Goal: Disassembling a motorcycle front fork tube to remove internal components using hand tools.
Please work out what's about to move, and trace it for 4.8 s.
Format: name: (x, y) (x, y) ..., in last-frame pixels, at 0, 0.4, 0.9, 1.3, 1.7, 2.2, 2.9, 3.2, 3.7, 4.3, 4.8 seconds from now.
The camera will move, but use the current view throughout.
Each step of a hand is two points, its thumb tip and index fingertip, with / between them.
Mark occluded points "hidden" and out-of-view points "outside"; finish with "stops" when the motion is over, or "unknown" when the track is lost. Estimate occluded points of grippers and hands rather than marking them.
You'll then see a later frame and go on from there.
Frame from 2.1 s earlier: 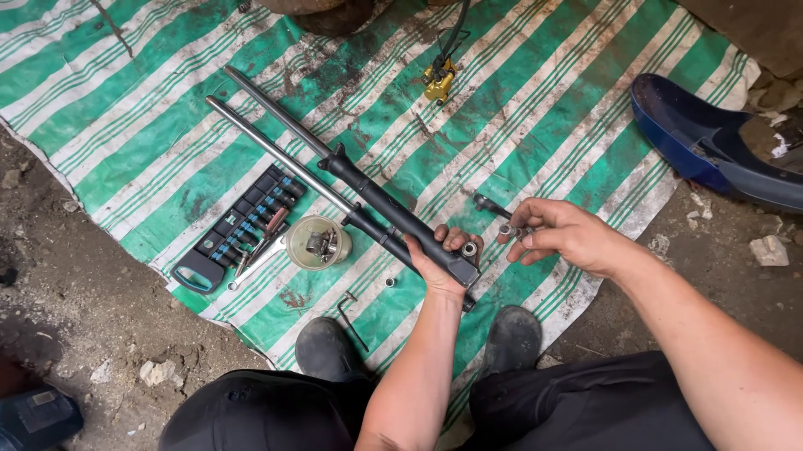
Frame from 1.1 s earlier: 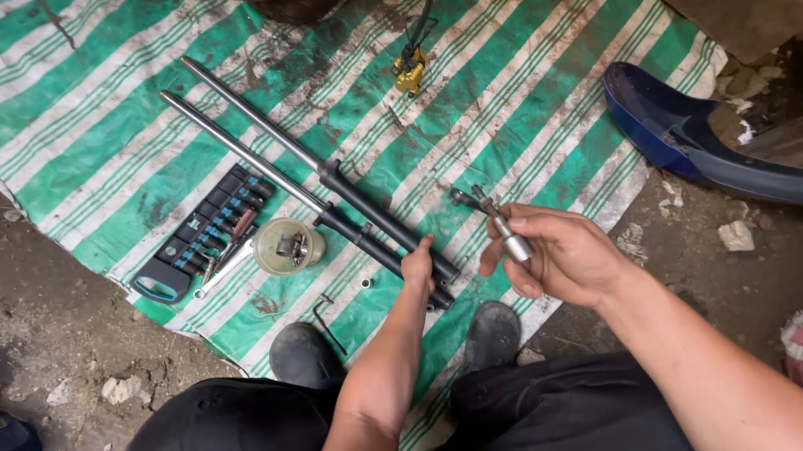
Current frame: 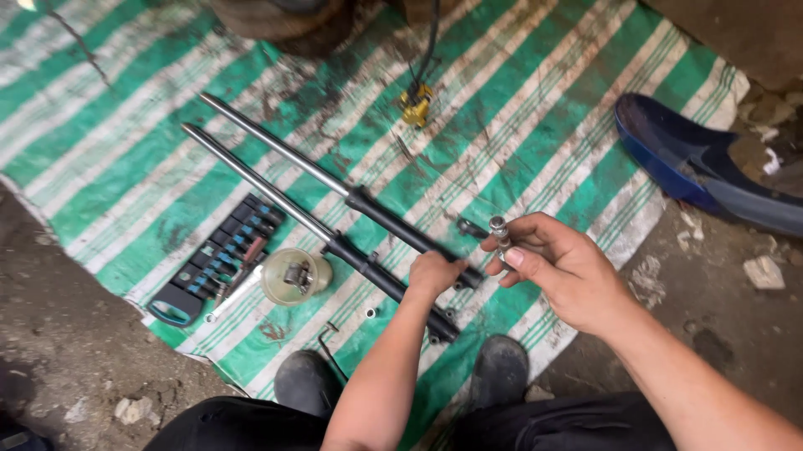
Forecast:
chrome socket with hex bit: (504, 248) (482, 217) (451, 262) (452, 260) (459, 261) (463, 295) (459, 292) (465, 294) (477, 277) (479, 275) (481, 287)
short dark socket-head bolt: (498, 227) (470, 191) (425, 270) (424, 278) (415, 268) (421, 275) (415, 278) (415, 285) (429, 285) (434, 282) (431, 294)
left hand: (464, 260)/(441, 267) (436, 178)/(451, 147) (421, 310)/(410, 251) (423, 302)/(420, 273) (412, 285)/(410, 258) (408, 291)/(421, 255) (406, 297)/(415, 261) (413, 305)/(415, 276) (419, 306)/(427, 278) (417, 306)/(426, 275) (417, 313)/(423, 290)
right hand: (511, 253)/(498, 237) (485, 238)/(483, 210) (453, 276)/(448, 259) (447, 270)/(435, 254) (450, 276)/(439, 253) (458, 294)/(452, 271) (455, 295)/(447, 275) (456, 299)/(448, 277) (464, 298)/(450, 274) (468, 290)/(452, 279) (469, 299)/(453, 289)

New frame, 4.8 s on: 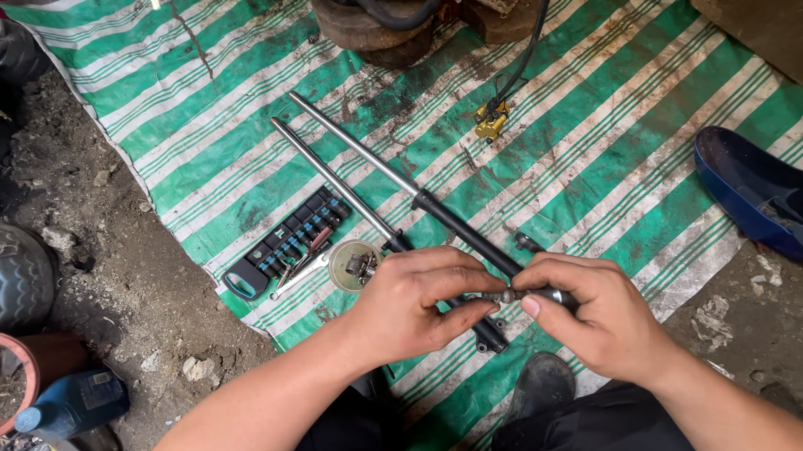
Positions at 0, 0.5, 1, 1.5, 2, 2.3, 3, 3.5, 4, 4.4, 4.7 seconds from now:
chrome socket with hex bit: (547, 297) (546, 293) (535, 300) (545, 302) (528, 306) (526, 305) (557, 283) (550, 286) (548, 282) (534, 287) (520, 297)
short dark socket-head bolt: (501, 296) (500, 295) (498, 295) (496, 297) (493, 295) (494, 294) (506, 271) (500, 276) (500, 271) (492, 293) (496, 297)
left hand: (489, 309)/(497, 288) (489, 311)/(500, 291) (490, 310)/(498, 288) (491, 312)/(497, 288) (490, 314)/(492, 281) (489, 308)/(495, 283) (485, 305)/(489, 258) (482, 316)/(479, 216) (477, 296)/(463, 198) (492, 306)/(501, 285) (501, 312)/(504, 286)
right hand: (534, 306)/(519, 296) (528, 307)/(513, 291) (516, 308)/(515, 283) (517, 310)/(516, 289) (513, 306)/(517, 288) (517, 303)/(517, 288) (529, 291)/(525, 278) (522, 293)/(519, 277) (521, 289)/(520, 274) (511, 301)/(503, 288) (512, 302)/(494, 302)

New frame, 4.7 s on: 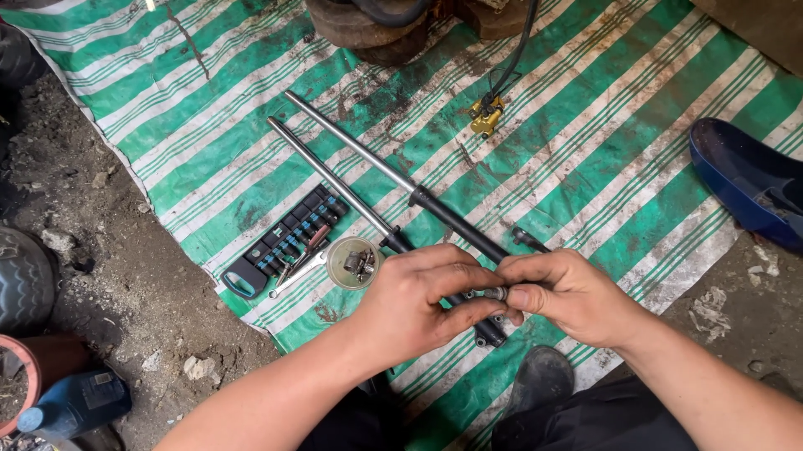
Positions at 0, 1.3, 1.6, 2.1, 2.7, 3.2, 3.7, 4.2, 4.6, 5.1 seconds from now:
chrome socket with hex bit: (517, 293) (515, 248) (499, 269) (527, 278) (526, 280) (528, 283) (532, 288) (529, 285) (519, 287) (523, 282)
short dark socket-head bolt: (493, 293) (505, 244) (474, 264) (485, 273) (484, 277) (482, 277) (487, 286) (488, 280) (488, 283) (485, 275)
left hand: (498, 309)/(501, 282) (471, 277)/(476, 228) (470, 280)/(480, 258) (486, 283)/(489, 266) (479, 284)/(487, 274) (481, 287)/(489, 274) (490, 295)/(494, 281) (482, 289)/(491, 274) (486, 293)/(492, 279) (483, 284)/(487, 270)
right hand: (509, 298)/(492, 298) (529, 253)/(513, 252) (498, 273)/(491, 280) (502, 277)/(494, 279) (503, 280)/(497, 293) (503, 283)/(493, 277) (505, 289)/(496, 288) (507, 284)/(497, 277) (511, 284)/(496, 278) (512, 279)/(496, 272)

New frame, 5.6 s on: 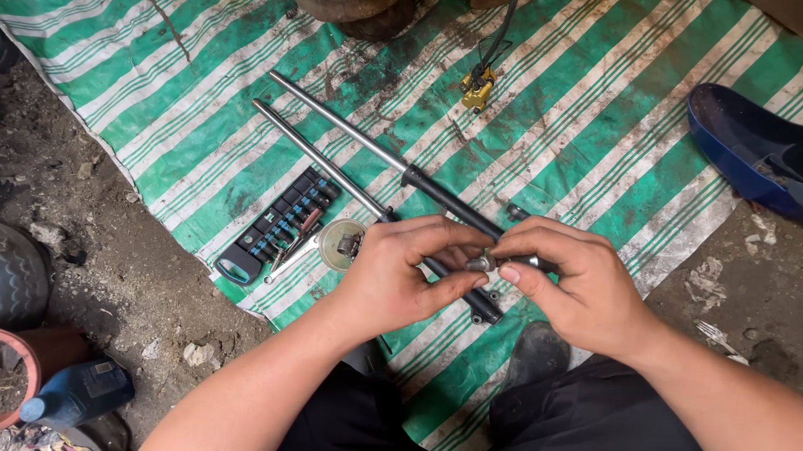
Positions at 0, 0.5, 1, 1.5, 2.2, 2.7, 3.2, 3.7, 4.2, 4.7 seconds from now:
chrome socket with hex bit: (526, 262) (513, 259) (511, 262) (513, 260) (505, 259) (508, 261) (510, 263) stops
short dark socket-head bolt: (481, 263) (497, 267) (497, 269) (485, 267) (476, 270) stops
left hand: (480, 276)/(486, 248) (498, 284)/(500, 258) (495, 278)/(499, 249) (491, 277)/(494, 260) (476, 273)/(485, 263) (470, 277)/(483, 266) (467, 276)/(484, 266) (472, 285)/(482, 255) (472, 282)/(482, 251) (475, 281)/(487, 249)
right hand: (510, 263)/(492, 254) (506, 267)/(491, 257) (507, 273)/(493, 262) (502, 273)/(488, 265) (500, 273)/(488, 267) stops

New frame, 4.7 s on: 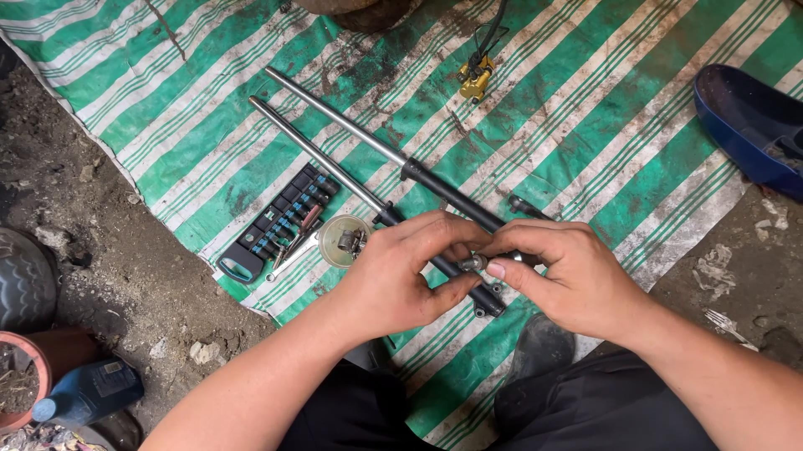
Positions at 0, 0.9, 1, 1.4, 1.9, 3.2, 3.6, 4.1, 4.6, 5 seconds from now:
chrome socket with hex bit: (514, 259) (519, 267) (520, 266) (527, 263) (517, 262) (565, 229) (567, 239) (587, 243) hidden hidden
short dark socket-head bolt: (473, 262) (471, 262) (473, 261) (484, 273) (469, 260) hidden hidden hidden hidden outside
left hand: (474, 275)/(486, 242) (475, 273)/(486, 237) (479, 273)/(490, 237) (483, 272)/(493, 266) (475, 279)/(486, 232) (443, 264)/(444, 257) (477, 279)/(475, 277) (496, 271)/(499, 265) (694, 282)/(709, 255) outside
right hand: (497, 262)/(486, 259) (500, 276)/(492, 260) (499, 278)/(491, 257) (505, 269)/(493, 264) (503, 271)/(497, 261) (560, 232)/(543, 218) (563, 246)/(548, 229) (585, 253)/(566, 232) (677, 269)/(668, 265) (735, 315)/(731, 314)

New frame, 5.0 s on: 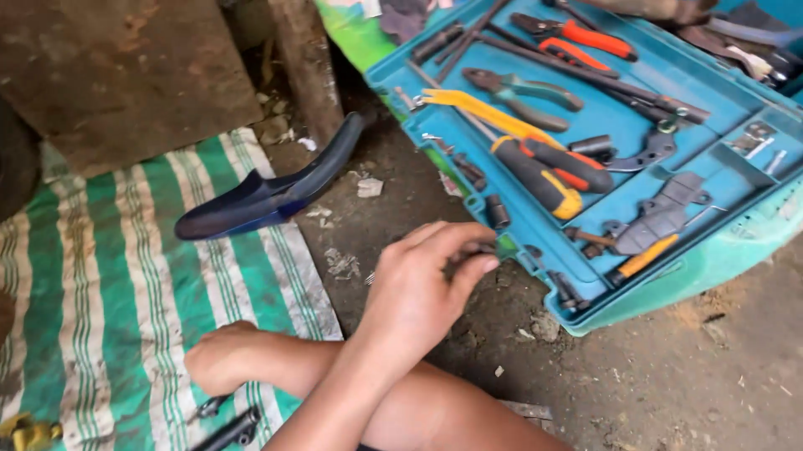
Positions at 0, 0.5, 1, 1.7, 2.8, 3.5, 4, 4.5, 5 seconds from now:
chrome socket with hex bit: hidden hidden hidden (176, 382) (150, 429) (98, 445) outside (135, 438) (184, 408)
short dark socket-head bolt: (487, 248) (550, 247) (539, 250) hidden hidden hidden hidden hidden hidden
left hand: (485, 268)/(488, 240) (551, 261)/(555, 234) (320, 284)/(318, 258) outside outside (333, 413)/(321, 407) outside outside outside
right hand: (323, 270)/(328, 268) (344, 286)/(350, 284) (278, 318)/(290, 310) (192, 387)/(178, 386) (165, 431)/(122, 440) outside outside (147, 439)/(127, 445) (193, 404)/(183, 412)

